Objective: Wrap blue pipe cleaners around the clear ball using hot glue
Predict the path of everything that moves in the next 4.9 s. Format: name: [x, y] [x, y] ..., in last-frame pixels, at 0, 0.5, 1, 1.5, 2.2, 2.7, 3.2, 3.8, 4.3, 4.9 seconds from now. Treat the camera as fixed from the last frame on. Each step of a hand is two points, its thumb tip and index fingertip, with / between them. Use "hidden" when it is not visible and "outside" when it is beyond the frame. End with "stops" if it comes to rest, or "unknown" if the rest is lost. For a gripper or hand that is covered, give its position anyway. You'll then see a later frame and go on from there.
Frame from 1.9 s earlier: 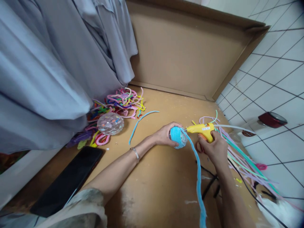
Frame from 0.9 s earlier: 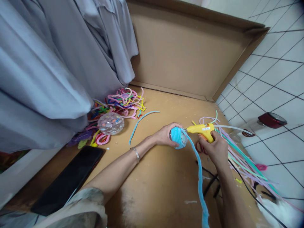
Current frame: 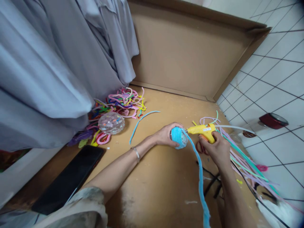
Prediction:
yellow hot glue gun: [204, 130] [204, 131] [205, 130] [205, 130] [205, 130] [205, 131] [205, 131] [203, 136] [214, 139] [214, 139]
blue pipe cleaner: [201, 174] [200, 174] [198, 175] [198, 174] [200, 175] [200, 175] [204, 175] [202, 180] [202, 177] [211, 179]
right hand: [201, 136]/[210, 142] [201, 136]/[210, 142] [202, 136]/[211, 142] [202, 136]/[211, 142] [202, 136]/[211, 142] [202, 137]/[211, 142] [202, 136]/[210, 141] [202, 139]/[208, 141] [189, 142]/[188, 135] [188, 140]/[185, 139]

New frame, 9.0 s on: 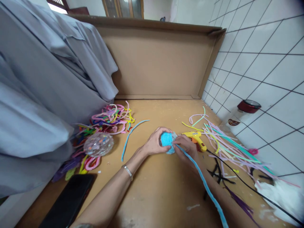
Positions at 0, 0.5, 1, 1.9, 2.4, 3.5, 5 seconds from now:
yellow hot glue gun: [195, 136] [195, 136] [195, 136] [195, 136] [195, 136] [192, 136] [187, 130]
blue pipe cleaner: [201, 177] [202, 178] [202, 176] [193, 168] [168, 159] [140, 161] [140, 149]
left hand: [169, 148]/[171, 133] [169, 147]/[172, 136] [171, 148]/[174, 138] [175, 153]/[176, 138] [175, 153]/[176, 137] [171, 149]/[167, 132] [169, 149]/[169, 132]
right hand: [174, 145]/[172, 145] [174, 145]/[172, 145] [173, 145]/[172, 145] [175, 143]/[170, 141] [174, 140]/[170, 137] [190, 139]/[200, 140] [187, 135]/[192, 135]

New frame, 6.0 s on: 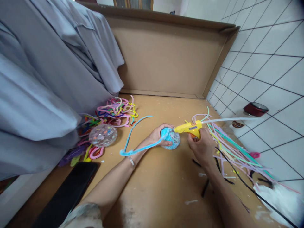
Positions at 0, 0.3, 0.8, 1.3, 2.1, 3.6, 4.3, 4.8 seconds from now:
blue pipe cleaner: [143, 148] [142, 145] [142, 147] [142, 145] [142, 146] [142, 142] stops

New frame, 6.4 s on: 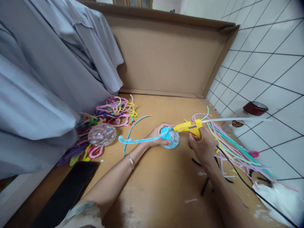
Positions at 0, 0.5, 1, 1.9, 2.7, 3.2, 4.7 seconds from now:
yellow hot glue gun: [190, 127] [190, 127] [190, 127] [190, 127] [190, 127] [196, 126] [197, 136]
blue pipe cleaner: [141, 141] [141, 142] [141, 142] [141, 142] [141, 142] [141, 141] [185, 151]
right hand: [193, 133]/[194, 134] [192, 133]/[194, 134] [193, 133]/[195, 135] [193, 133]/[195, 135] [192, 133]/[194, 135] [194, 131]/[199, 135] [174, 138]/[171, 138]

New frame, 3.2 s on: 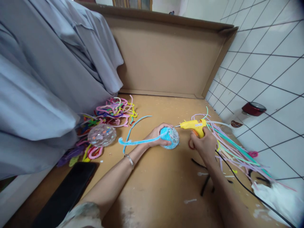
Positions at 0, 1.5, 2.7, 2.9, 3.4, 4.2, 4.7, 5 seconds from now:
yellow hot glue gun: [195, 126] [196, 136] stops
blue pipe cleaner: [141, 142] [185, 151] [183, 158] [183, 159] [183, 159] [186, 160] [185, 161] [186, 163]
right hand: [193, 132]/[198, 135] [174, 139]/[171, 138] [173, 142]/[169, 140] stops

